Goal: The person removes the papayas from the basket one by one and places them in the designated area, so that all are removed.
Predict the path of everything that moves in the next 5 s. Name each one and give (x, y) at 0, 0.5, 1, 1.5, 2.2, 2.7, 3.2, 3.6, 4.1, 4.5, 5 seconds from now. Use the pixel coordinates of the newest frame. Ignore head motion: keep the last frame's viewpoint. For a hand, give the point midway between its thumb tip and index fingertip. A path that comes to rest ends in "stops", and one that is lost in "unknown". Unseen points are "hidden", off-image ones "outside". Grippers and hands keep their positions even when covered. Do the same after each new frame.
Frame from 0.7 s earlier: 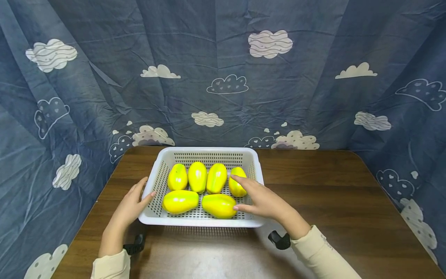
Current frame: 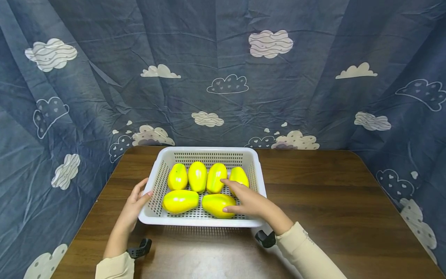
yellow papaya: (220, 206) (219, 205) (218, 205) (216, 194) (227, 178) (252, 164) (270, 160) (277, 166) (276, 173) (274, 176) (275, 176)
right hand: (228, 193) (224, 199) (225, 202) (224, 194) (237, 182) (262, 169) (278, 164) (284, 167) (283, 172) stops

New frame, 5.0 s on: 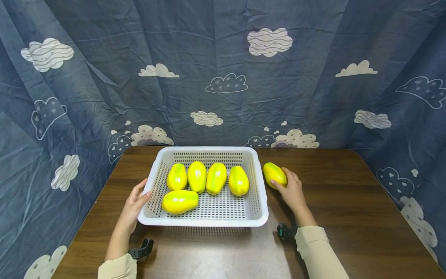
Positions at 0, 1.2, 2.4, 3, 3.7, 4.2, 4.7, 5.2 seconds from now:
yellow papaya: (238, 181) (238, 181) (238, 181) (238, 181) (237, 179) (235, 173) (234, 168) (235, 161)
right hand: (283, 174) (277, 153) (239, 156) (235, 164) (237, 174) (238, 171) (238, 166) (240, 160)

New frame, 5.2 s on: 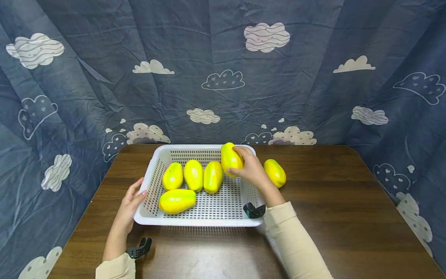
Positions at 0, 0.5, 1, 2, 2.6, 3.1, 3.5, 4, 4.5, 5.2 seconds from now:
yellow papaya: (232, 160) (238, 154) (250, 150) (294, 160) (296, 172) stops
right hand: (237, 158) (243, 154) (256, 151) (300, 158) (303, 169) (302, 170) (303, 167) (303, 160) (296, 152) (270, 147)

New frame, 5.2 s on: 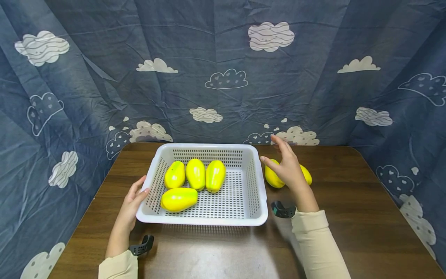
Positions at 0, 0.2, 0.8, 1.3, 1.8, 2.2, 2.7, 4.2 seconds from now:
yellow papaya: (215, 176) (215, 176) (215, 176) (215, 176) (215, 176) (215, 176) (215, 176) (216, 164)
right hand: (272, 147) (262, 146) (242, 147) (229, 151) (222, 156) (221, 162) (220, 168) (223, 157)

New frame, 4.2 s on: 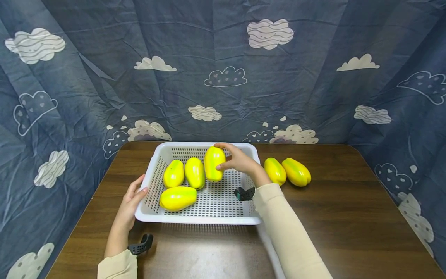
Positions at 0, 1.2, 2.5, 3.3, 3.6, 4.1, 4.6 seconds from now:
yellow papaya: (215, 164) (258, 155) (277, 199) stops
right hand: (222, 156) (267, 148) (287, 190) (289, 187) (291, 180) (289, 167) (277, 152)

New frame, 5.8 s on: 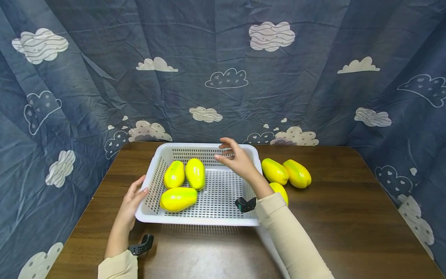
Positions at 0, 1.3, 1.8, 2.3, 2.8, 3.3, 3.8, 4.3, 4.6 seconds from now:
yellow papaya: (195, 174) (195, 174) (196, 174) (196, 173) (195, 166) (195, 160) (199, 151) (209, 145) (220, 143)
right hand: (224, 147) (207, 161) (202, 166) (203, 167) (203, 160) (204, 154) (209, 147) (219, 141) (230, 139)

